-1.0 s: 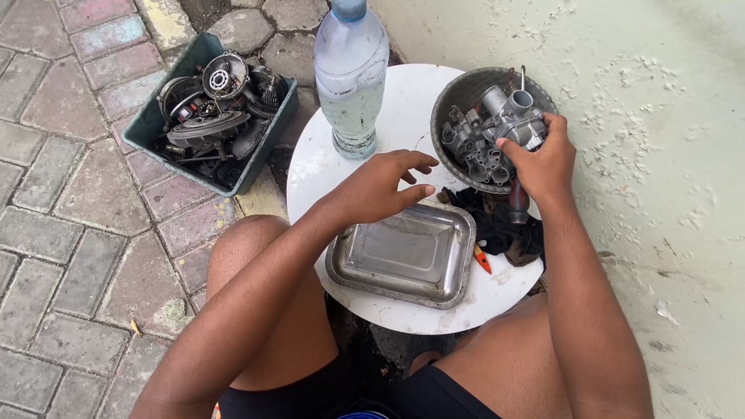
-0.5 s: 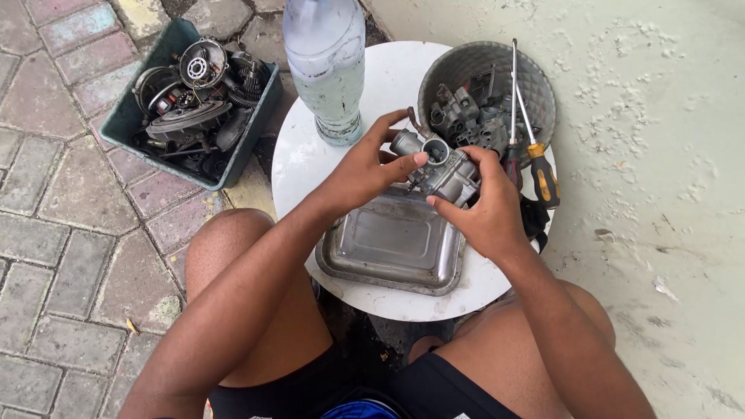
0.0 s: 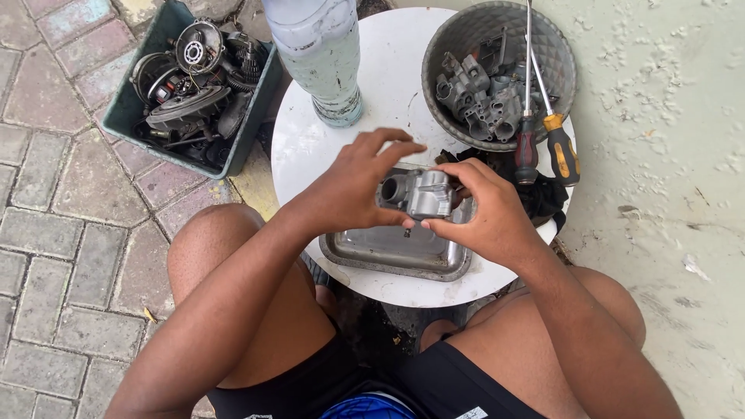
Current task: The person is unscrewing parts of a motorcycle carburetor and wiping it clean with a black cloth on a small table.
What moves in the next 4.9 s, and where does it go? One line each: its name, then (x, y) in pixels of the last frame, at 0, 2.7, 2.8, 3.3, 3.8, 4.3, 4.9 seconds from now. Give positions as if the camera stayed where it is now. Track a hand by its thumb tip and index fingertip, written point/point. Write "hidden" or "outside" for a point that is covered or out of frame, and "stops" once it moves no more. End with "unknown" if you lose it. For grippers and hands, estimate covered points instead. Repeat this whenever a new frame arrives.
silver metal carburetor: (419, 194) (388, 199) (390, 196) (391, 189) (394, 193) (392, 194) (383, 193)
red and black handled screwdriver: (527, 105) (622, 133) (619, 72) (516, 107) (512, 93) (512, 110) (512, 110)
yellow and black handled screwdriver: (549, 112) (549, 112) (549, 112) (549, 112) (549, 112) (549, 110) (582, 252)
left hand: (414, 229)/(422, 147) (387, 229)/(404, 179) (393, 230)/(407, 172) (394, 222)/(404, 168) (395, 227)/(408, 168) (395, 228)/(408, 171) (383, 227)/(398, 172)
right hand: (429, 218)/(436, 168) (741, 128)/(727, 124) (738, 65)/(715, 66) (535, 142)/(560, 128) (519, 135)/(542, 119) (553, 142)/(558, 134) (649, 287)/(634, 254)

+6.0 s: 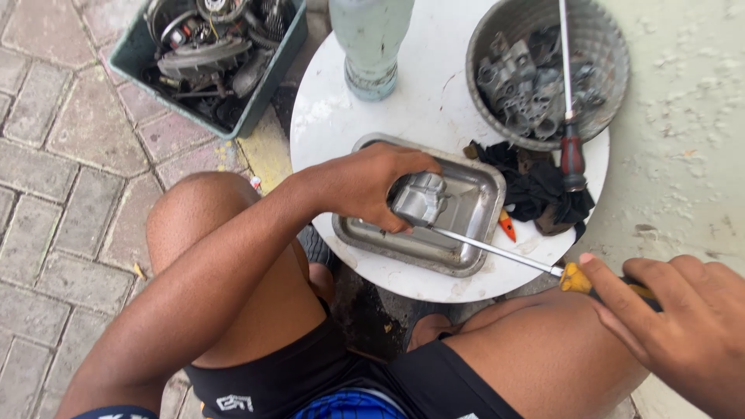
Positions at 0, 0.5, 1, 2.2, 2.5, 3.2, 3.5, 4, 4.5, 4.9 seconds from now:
yellow and black handled screwdriver: (552, 270) (556, 280) (548, 281) (552, 270) (566, 266) (547, 254) (544, 254) (543, 254) stops
left hand: (410, 234)/(443, 173) (414, 232)/(448, 178) (407, 234)/(438, 179) (406, 238)/(434, 179) (406, 236)/(434, 171) (401, 234)/(428, 178) (401, 234)/(427, 180) (401, 234)/(426, 184) (401, 236)/(428, 179) (400, 237)/(426, 185)
right hand: (592, 300)/(586, 261) (590, 305)/(603, 272) (627, 319)/(610, 276) (632, 310)/(625, 258) (642, 298)/(662, 275) (630, 285)/(635, 248) (631, 271)/(624, 247) (618, 291)/(617, 234) (618, 279)/(612, 233) (624, 284)/(615, 229)

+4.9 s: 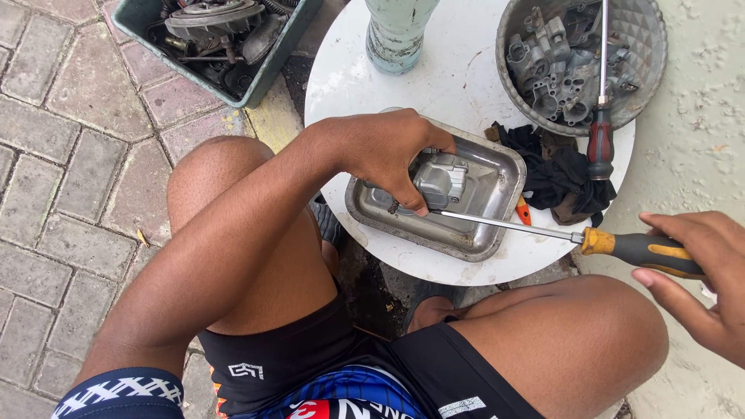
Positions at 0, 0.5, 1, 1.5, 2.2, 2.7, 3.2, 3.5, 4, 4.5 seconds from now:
yellow and black handled screwdriver: (575, 237) (572, 238) (569, 239) (568, 239) (566, 243) (564, 240) stops
right hand: (646, 276)/(643, 220) (653, 277)/(645, 220) (645, 277)/(640, 227) (639, 276)/(636, 224) (622, 277)/(638, 241) (611, 274)/(632, 229) (617, 273)/(634, 225) (614, 277)/(630, 239) (622, 268)/(627, 235) (620, 271)/(625, 234)

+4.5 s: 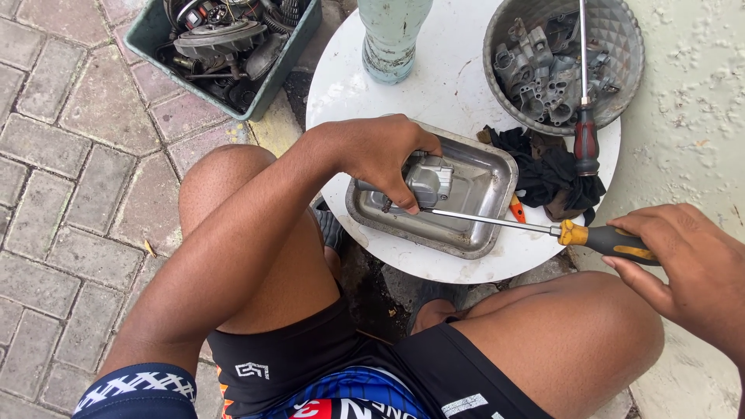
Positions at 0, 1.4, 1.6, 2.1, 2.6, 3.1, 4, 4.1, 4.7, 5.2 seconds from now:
right hand: (609, 258)/(612, 222) (615, 258)/(609, 221) (613, 257)/(604, 213) (601, 260)/(595, 216) (600, 260)/(599, 227) (585, 259)/(599, 226) (590, 261)/(589, 231) (589, 260)/(593, 229) (594, 258)/(596, 227) (599, 257)/(600, 224)

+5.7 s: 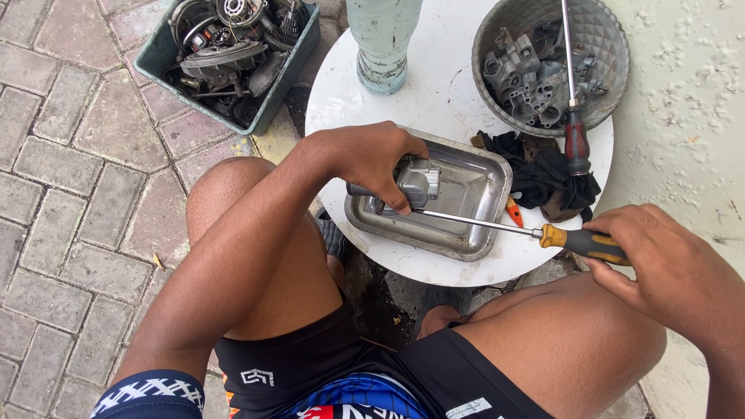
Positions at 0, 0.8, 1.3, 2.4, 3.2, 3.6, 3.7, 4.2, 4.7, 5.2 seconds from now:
silver metal carburetor: (414, 183) (415, 184) (416, 174) (415, 167) (419, 168) stops
yellow and black handled screwdriver: (534, 233) (535, 232) (544, 231) (472, 177) (479, 169) stops
left hand: (403, 215)/(420, 172) (403, 214)/(419, 175) (408, 211)/(420, 167) (413, 203)/(418, 146) stops
right hand: (593, 264)/(590, 230) (585, 265)/(585, 220) (597, 265)/(597, 233) (457, 212)/(484, 200) (429, 199)/(429, 199) (431, 199)/(432, 197) (433, 196)/(432, 198) (431, 199)/(430, 195) stops

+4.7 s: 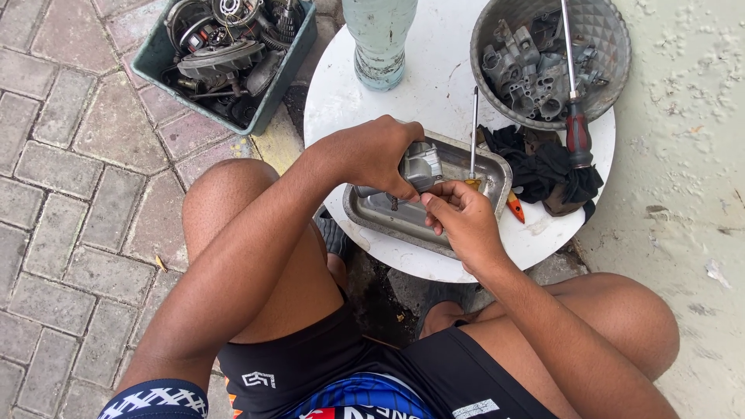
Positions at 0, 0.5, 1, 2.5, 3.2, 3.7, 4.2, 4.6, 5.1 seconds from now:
silver metal carburetor: (419, 166) (419, 166) (414, 164) (436, 182) (420, 168) (409, 163) (411, 169) (411, 173) (414, 178)
yellow and black handled screwdriver: (473, 166) (473, 166) (473, 166) (473, 166) (473, 172) (528, 184) (531, 240) (512, 243) (519, 238)
left hand: (415, 204)/(417, 143) (416, 203)/(416, 142) (408, 201)/(411, 140) (421, 221)/(448, 153) (409, 212)/(431, 146) (389, 200)/(415, 143) (388, 205)/(413, 156) (389, 206)/(413, 158) (388, 211)/(418, 160)
right hand: (426, 199)/(427, 194) (425, 198)/(428, 193) (434, 197)/(435, 192) (448, 200)/(448, 148) (458, 194)/(485, 201) (543, 209)/(536, 222) (569, 262)/(561, 254) (551, 261)/(540, 249) (554, 261)/(560, 253)

